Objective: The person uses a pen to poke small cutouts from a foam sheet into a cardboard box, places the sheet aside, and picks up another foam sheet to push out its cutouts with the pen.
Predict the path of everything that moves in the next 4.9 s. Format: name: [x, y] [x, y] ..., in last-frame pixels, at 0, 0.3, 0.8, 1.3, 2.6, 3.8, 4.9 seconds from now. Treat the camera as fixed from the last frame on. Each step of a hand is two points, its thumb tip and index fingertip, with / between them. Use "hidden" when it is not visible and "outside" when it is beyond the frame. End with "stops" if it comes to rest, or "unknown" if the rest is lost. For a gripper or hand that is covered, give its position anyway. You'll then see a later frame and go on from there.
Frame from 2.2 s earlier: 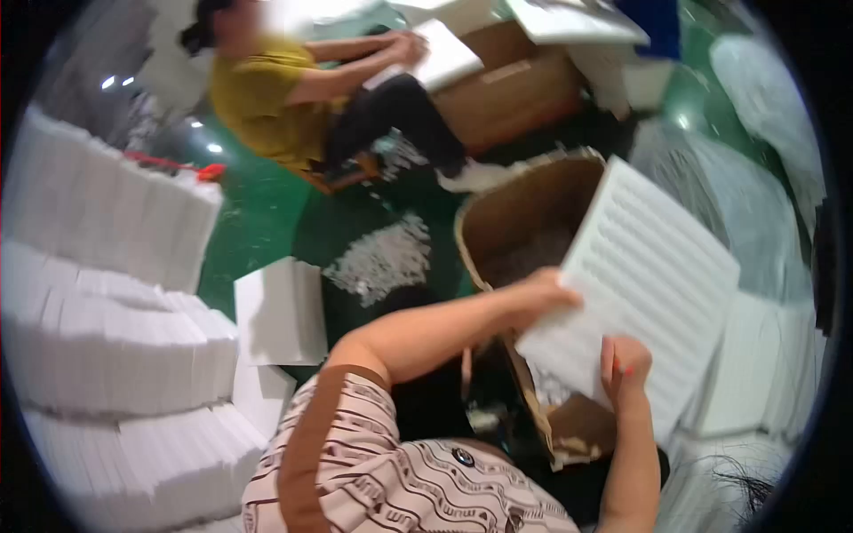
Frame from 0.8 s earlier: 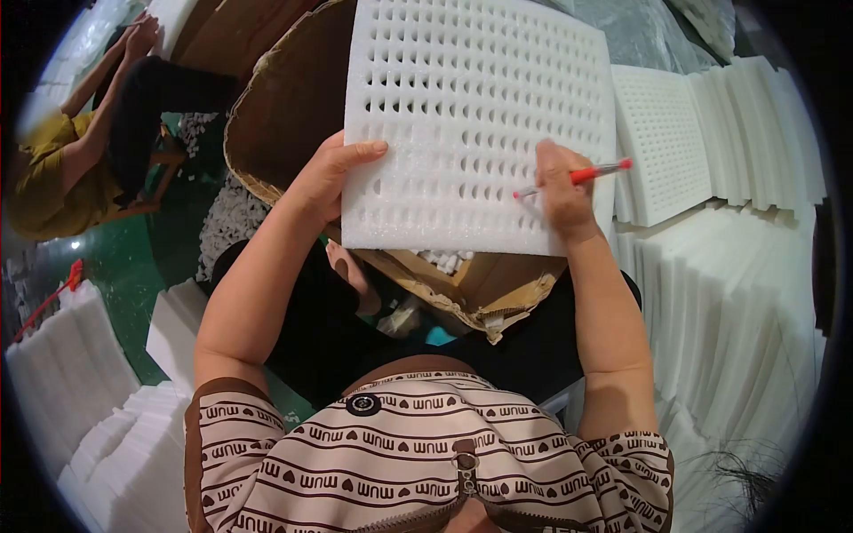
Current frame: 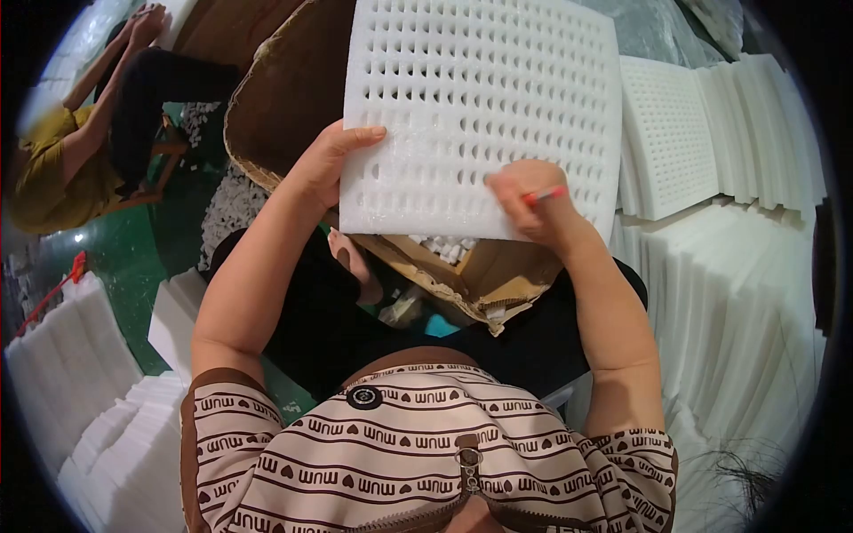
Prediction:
white perforated foam sheet: [482, 107] [482, 111] [481, 114] [477, 116] outside [435, 35] [446, 65]
red pen: [533, 197] [525, 201] [497, 215] [499, 203] [569, 155] [568, 198] [512, 219]
left hand: [383, 138]/[392, 124] [385, 142]/[395, 127] [383, 143]/[394, 126] [383, 142]/[395, 127] [367, 140]/[388, 88] [393, 184]/[397, 155] [373, 179]/[384, 140]
right hand: [502, 179]/[518, 203] [492, 185]/[510, 206] [471, 189]/[492, 208] [468, 182]/[487, 205] [551, 116]/[523, 107] [561, 162]/[535, 159] [498, 189]/[481, 180]

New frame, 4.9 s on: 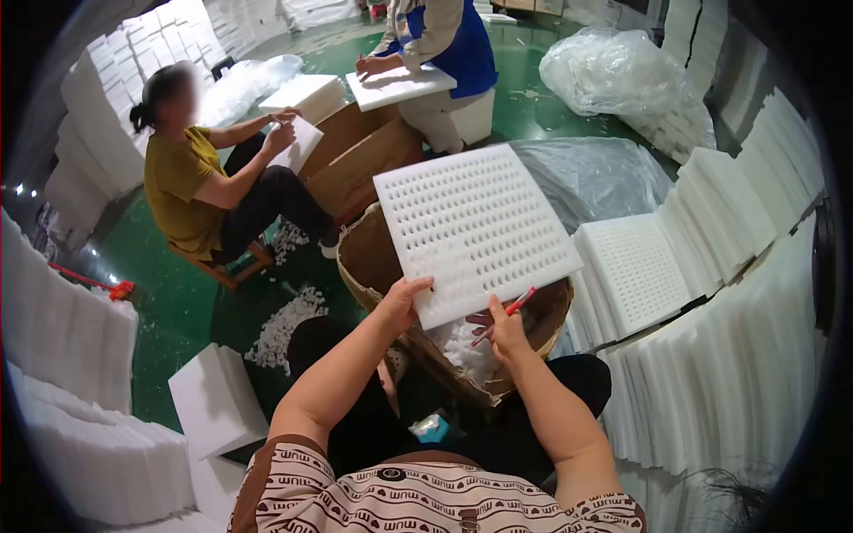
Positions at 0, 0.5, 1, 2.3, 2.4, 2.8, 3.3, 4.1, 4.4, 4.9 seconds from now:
white perforated foam sheet: [472, 229] [477, 236] [489, 242] [501, 238] [502, 237] [498, 237] [493, 236] [481, 252] stops
red pen: [505, 316] [494, 332] [524, 325] stops
left hand: [431, 281]/[438, 269] [429, 286]/[437, 274] [429, 280]/[438, 274] [470, 345]/[471, 341] [474, 339]/[478, 331] [475, 312]/[491, 309] [476, 386]/[485, 385] outside/[560, 517] outside/[552, 527] [461, 532]/[495, 519]
right hand: [496, 295]/[488, 295] [490, 311]/[476, 315] [525, 305]/[518, 305] [523, 307]/[520, 303] [525, 305]/[522, 301] [517, 309]/[512, 305] [521, 307]/[520, 299] [517, 305]/[509, 303] [518, 305]/[510, 303] [526, 303]/[522, 300]

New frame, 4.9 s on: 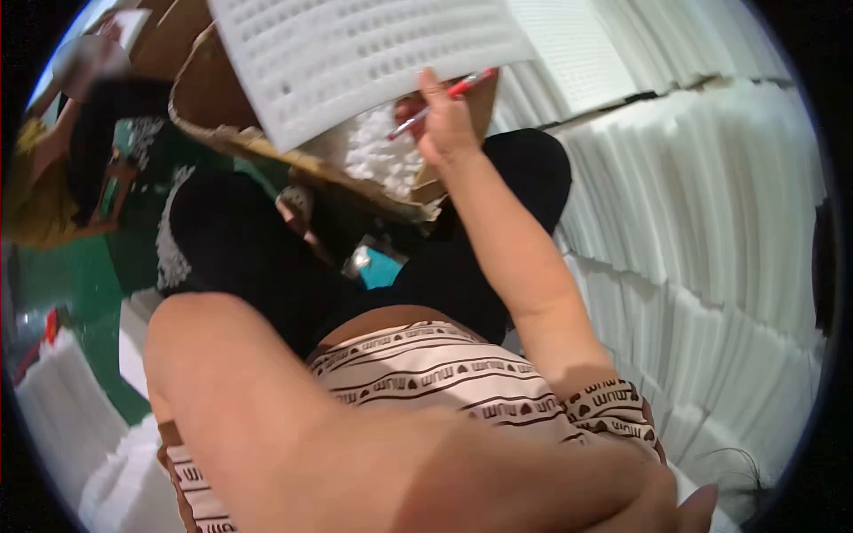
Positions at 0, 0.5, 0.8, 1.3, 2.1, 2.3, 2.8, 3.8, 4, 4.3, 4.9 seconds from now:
white perforated foam sheet: [360, 24] outside outside outside [376, 15] [371, 21] stops
red pen: [443, 101] [453, 104] [448, 106] [500, 65] [481, 28] [444, 39] [401, 81] [402, 41] [445, 25] [397, 37] [409, 26]
left hand: [484, 526]/[530, 477] [427, 260]/[446, 234] [354, 116]/[366, 115] [225, 69]/[263, 58] [315, 39]/[332, 42] [314, 39]/[329, 42] [310, 42]/[325, 45] [322, 49]/[337, 52] [323, 51]/[337, 53] [332, 56]/[344, 52] [330, 59]/[342, 52]
right hand: [441, 70]/[433, 68] [444, 72]/[443, 64] [440, 75]/[432, 72] [470, 54]/[454, 59] outside/[457, 29] [444, 5]/[429, 43] [373, 54]/[397, 76] [388, 20]/[398, 47] [417, 10]/[420, 33] [379, 15]/[391, 42] [379, 12]/[384, 37]

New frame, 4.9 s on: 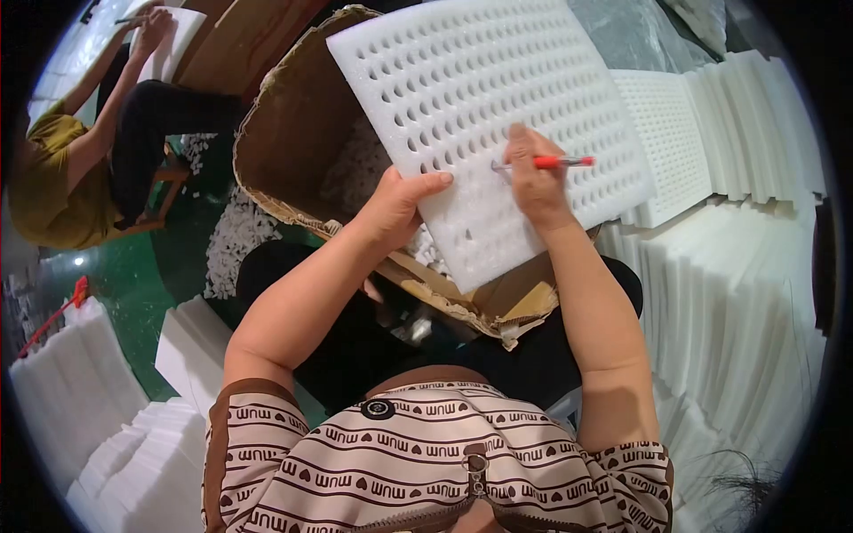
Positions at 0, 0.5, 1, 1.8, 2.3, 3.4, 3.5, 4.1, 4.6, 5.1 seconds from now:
white perforated foam sheet: [496, 131] [499, 132] [500, 131] [501, 122] [502, 122] [504, 122] [503, 121] [506, 123] [510, 129] [514, 133]
red pen: [542, 163] [513, 194] [516, 204] [555, 197] [547, 207] [531, 219] [493, 238] [559, 186] [562, 170] [546, 175]
left hand: [446, 181]/[453, 155] [443, 179]/[452, 155] [436, 169]/[443, 152] [440, 179]/[447, 158] [433, 170]/[442, 154] [438, 174]/[447, 159] [439, 175]/[447, 161] [447, 181]/[453, 160] [455, 193]/[460, 168] [462, 206]/[464, 174]
right hand: [512, 133]/[510, 164] [506, 161]/[511, 187] [491, 182]/[508, 201] [495, 178]/[504, 204] [485, 197]/[500, 220] [468, 208]/[487, 225] [470, 207]/[490, 223] [523, 158]/[523, 187] [532, 137]/[524, 167] [509, 144]/[508, 178]

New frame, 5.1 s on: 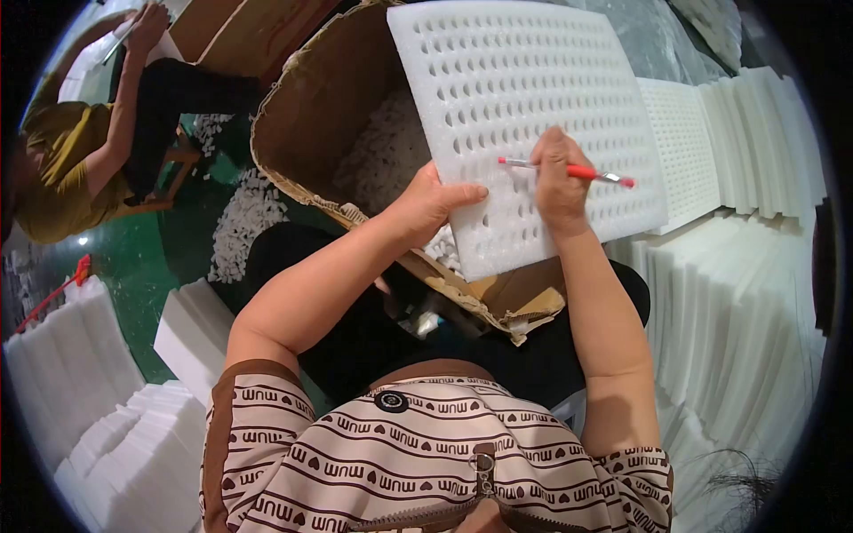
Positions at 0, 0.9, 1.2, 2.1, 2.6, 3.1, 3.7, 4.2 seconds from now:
white perforated foam sheet: [536, 129] [542, 128] [543, 129] [543, 124] [545, 127] [544, 126] [551, 126] [555, 128]
red pen: [566, 171] [540, 192] [550, 183] [562, 182] [525, 196] [514, 193] [579, 174] [587, 187]
left hand: [481, 196]/[484, 166] [488, 199]/[489, 163] [489, 197]/[489, 161] [471, 160]/[478, 151] [461, 147]/[482, 152] [469, 153]/[486, 160] [455, 139]/[477, 150] [473, 161]/[487, 164]
right hand: [533, 138]/[529, 171] [509, 158]/[512, 183] [518, 153]/[509, 171] [538, 143]/[535, 177] [514, 157]/[516, 180] [487, 169]/[502, 185] [533, 143]/[523, 173] [548, 143]/[541, 177]

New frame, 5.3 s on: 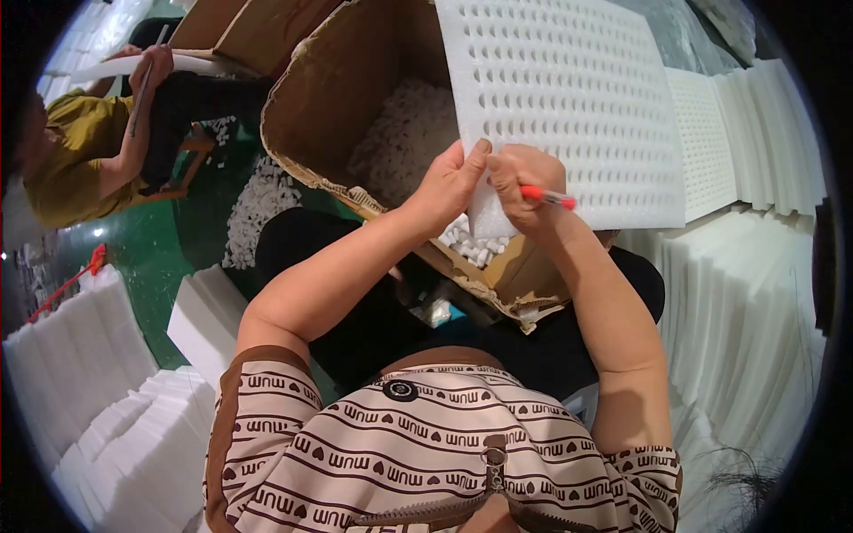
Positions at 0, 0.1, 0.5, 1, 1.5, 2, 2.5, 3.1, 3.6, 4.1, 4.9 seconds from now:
white perforated foam sheet: [568, 109] [571, 111] [564, 106] [568, 111] [566, 111] [570, 112] [578, 113] [557, 71] [543, 42] [468, 26] [424, 7]
red pen: [536, 193] [512, 198] [595, 167] [564, 185] [573, 178] [562, 186] [499, 225] [517, 348] [540, 253] [559, 197] [553, 143]
left hand: [481, 146]/[493, 153] [488, 150]/[498, 155] [469, 132]/[484, 143] [480, 136]/[490, 141] [479, 137]/[488, 148] [486, 141]/[485, 157] [487, 149]/[485, 167] [447, 150]/[459, 145] [406, 193]/[428, 164] [433, 207]/[451, 182] [441, 174]/[448, 153]
right hand: [486, 161]/[495, 180] [481, 161]/[492, 178] [567, 133]/[560, 169] [507, 163]/[519, 185] [500, 161]/[505, 177] [508, 167]/[507, 183] [468, 182]/[477, 195] [490, 321]/[494, 327] [546, 228]/[520, 196] [553, 167]/[524, 147] [533, 118]/[505, 115]

